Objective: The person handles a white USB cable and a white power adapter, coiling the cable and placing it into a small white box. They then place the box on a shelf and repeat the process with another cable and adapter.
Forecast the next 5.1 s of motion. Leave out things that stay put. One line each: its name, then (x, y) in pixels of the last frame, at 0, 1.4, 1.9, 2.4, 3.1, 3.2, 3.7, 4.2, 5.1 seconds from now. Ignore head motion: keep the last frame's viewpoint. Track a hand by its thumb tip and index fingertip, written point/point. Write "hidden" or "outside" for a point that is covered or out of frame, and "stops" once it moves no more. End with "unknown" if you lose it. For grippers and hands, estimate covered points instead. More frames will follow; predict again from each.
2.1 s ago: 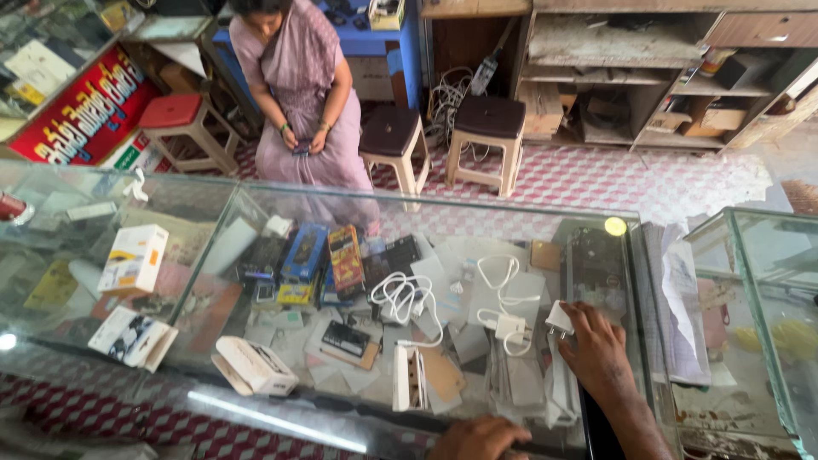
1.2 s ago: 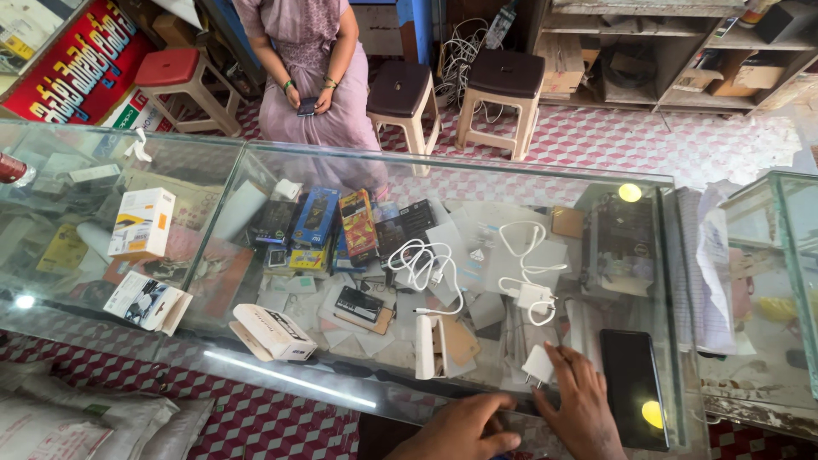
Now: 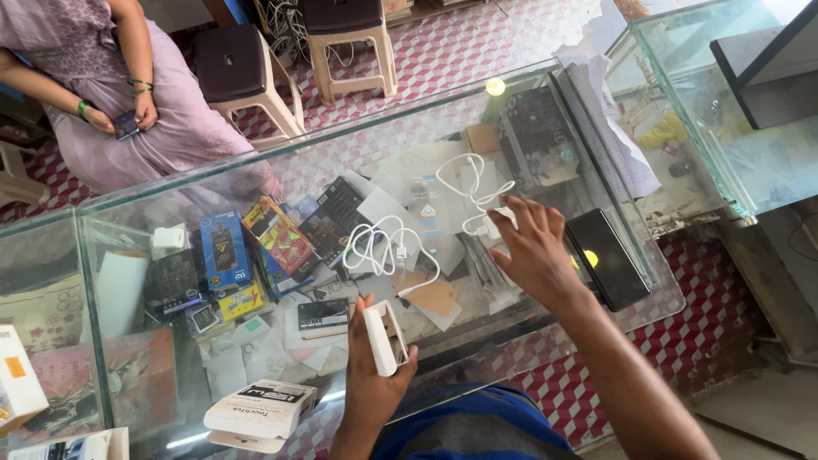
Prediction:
white power adapter: (500, 221) (552, 371) (563, 374) (577, 368) (645, 314) (594, 279) (502, 210) stops
white USB cable: (470, 188) (486, 285) (483, 282) (493, 274) (458, 307) (468, 313) (468, 315) (470, 327) (473, 421)
left hand: (415, 350)/(361, 302) (547, 387)/(531, 366) (557, 389)/(541, 371) (565, 371)/(554, 356) (555, 413)/(543, 402) (560, 404)/(542, 389) (549, 407)/(538, 371) (528, 410)/(521, 382) outside
right hand: (496, 254)/(494, 214) (557, 397)/(557, 349) (569, 403)/(570, 355) (572, 391)/(571, 331) (621, 331)/(619, 279) (581, 296)/(590, 255) (502, 231)/(491, 187) (519, 232)/(506, 192) outside

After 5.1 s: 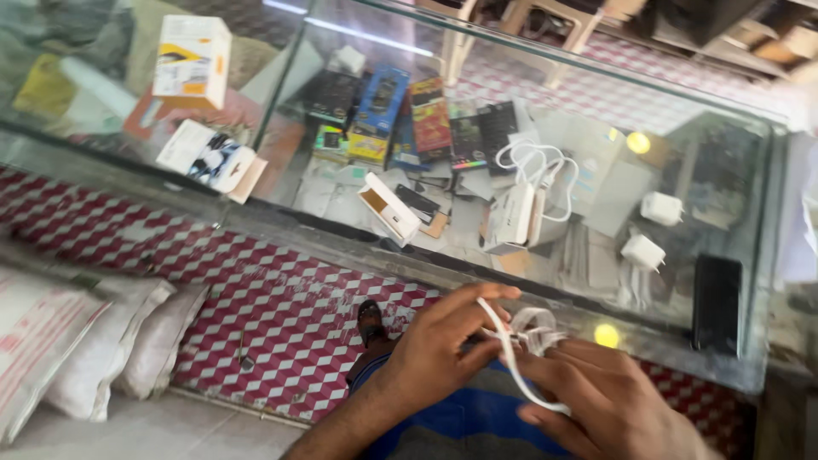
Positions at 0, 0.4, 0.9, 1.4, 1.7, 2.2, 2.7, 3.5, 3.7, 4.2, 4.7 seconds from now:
white USB cable: (521, 342) (490, 321) (561, 322) (653, 366) (723, 404) (739, 455) outside outside outside outside outside
left hand: (510, 345)/(505, 324) (489, 364)/(472, 346) (561, 359)/(566, 341) (647, 391)/(628, 397) (680, 424)/(669, 414) (706, 458)/(707, 451) outside outside outside outside outside
right hand: (542, 416)/(540, 366) (510, 360)/(513, 321) (586, 353)/(570, 307) (691, 390)/(683, 346) (791, 436)/(787, 406) outside/(747, 432) outside/(777, 457) outside outside outside outside

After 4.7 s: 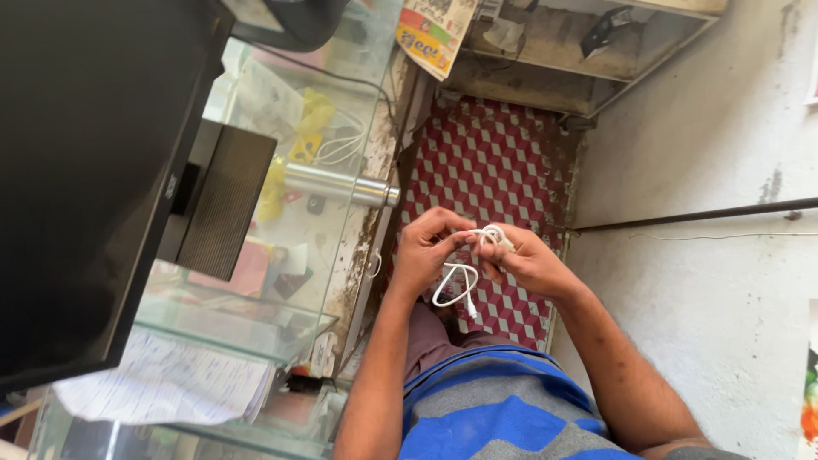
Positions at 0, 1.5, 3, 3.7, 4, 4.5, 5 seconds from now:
white USB cable: (473, 259) (502, 81) (532, 46) (541, 34) (541, 37) (522, 59) (512, 64)
left hand: (471, 234)/(470, 226) (500, 67)/(488, 67) (533, 21)/(525, 34) (529, 49)/(524, 57) (534, 49)/(521, 43) (530, 53)/(526, 69) (500, 56)/(525, 64)
right hand: (484, 245)/(476, 251) (508, 91)/(494, 98) (539, 36)/(508, 51) (541, 28)/(525, 29) (551, 20)/(517, 32) (562, 26)/(504, 47) (536, 62)/(538, 40)

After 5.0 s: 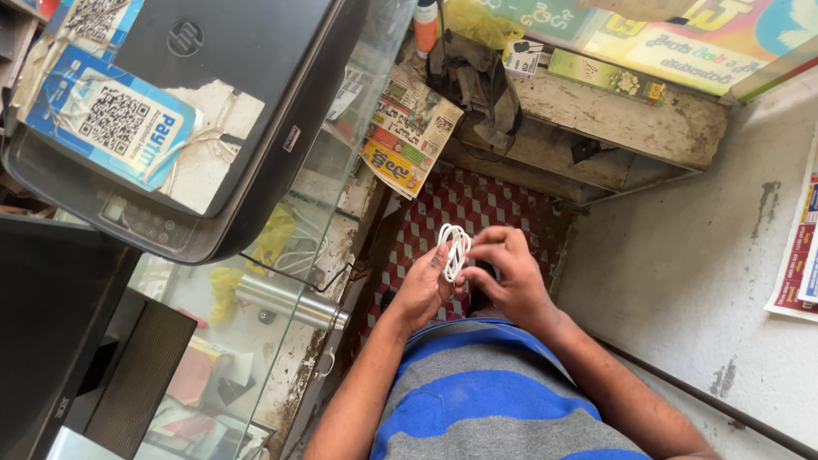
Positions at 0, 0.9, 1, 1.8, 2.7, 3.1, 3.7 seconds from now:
white USB cable: (452, 250) (454, 247) (454, 247) (461, 242) (461, 265) (468, 275) (476, 278)
left hand: (439, 244)/(467, 249) (452, 247)/(470, 250) (452, 247)/(470, 249) (470, 248)/(477, 244) (469, 273)/(481, 274) (476, 276)/(485, 285) (468, 284)/(462, 274)
right hand: (464, 276)/(468, 256) (468, 262)/(468, 262) (471, 260)/(471, 257) (475, 260)/(467, 240) (479, 266)/(471, 244) (480, 275)/(476, 248) (480, 288)/(469, 272)

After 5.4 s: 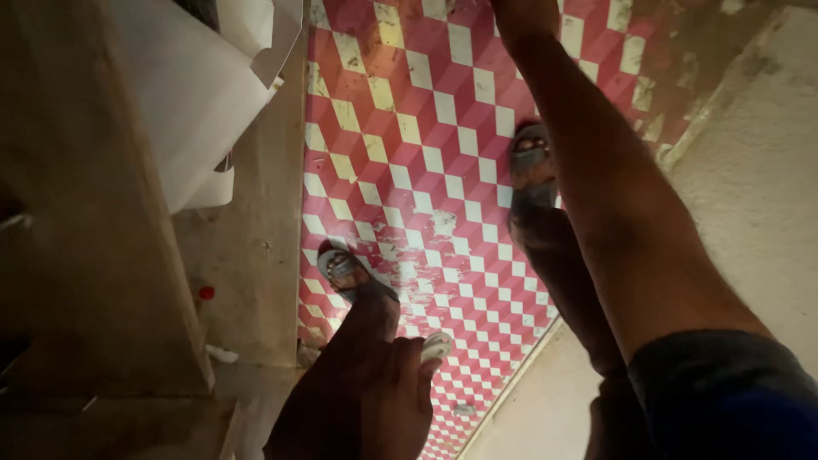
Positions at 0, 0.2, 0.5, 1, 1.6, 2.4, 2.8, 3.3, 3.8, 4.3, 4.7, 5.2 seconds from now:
white USB cable: (436, 346) (425, 337) (413, 328) (424, 327) outside hidden hidden hidden hidden hidden hidden hidden
thin white twist tie: hidden hidden hidden (463, 16) (428, 404) hidden hidden hidden hidden hidden hidden hidden
left hand: (437, 360)/(426, 351) (425, 351)/(418, 338) (416, 341)/(405, 322) (426, 341)/(422, 327) outside unknown

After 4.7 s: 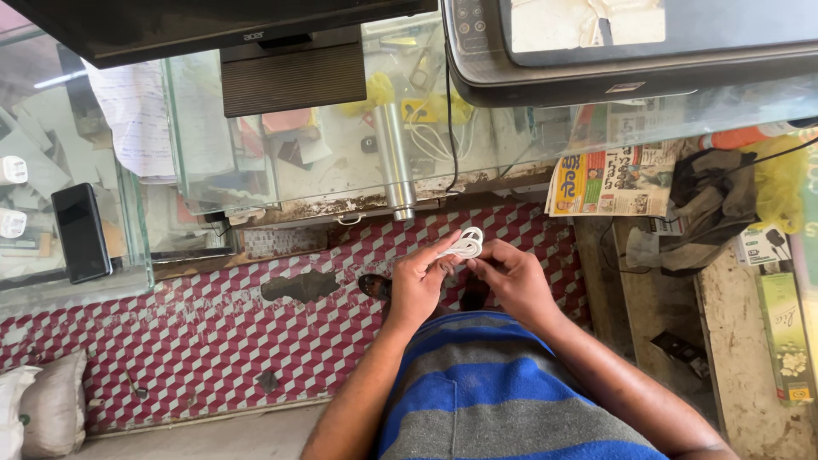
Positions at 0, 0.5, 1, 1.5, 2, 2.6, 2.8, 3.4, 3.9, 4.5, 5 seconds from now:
white USB cable: (465, 244) (476, 226) (485, 233) (460, 227) (346, 211) (171, 285) (146, 291) outside outside outside outside
thin white twist tie: (465, 261) (472, 247) hidden hidden hidden hidden hidden (27, 310) outside outside hidden
left hand: (454, 257)/(459, 229) (463, 243)/(468, 215) (458, 256)/(478, 222) (441, 251)/(451, 222) (345, 239)/(329, 211) (181, 283)/(185, 262) (148, 292)/(146, 268) (5, 324)/outside outside outside outside
right hand: (473, 263)/(471, 258) (473, 263)/(474, 253) (489, 265)/(479, 248) (459, 242)/(461, 233) (353, 234)/(354, 226) (187, 281)/(153, 282) (136, 287)/(108, 289) (33, 313)/(23, 307) outside outside outside

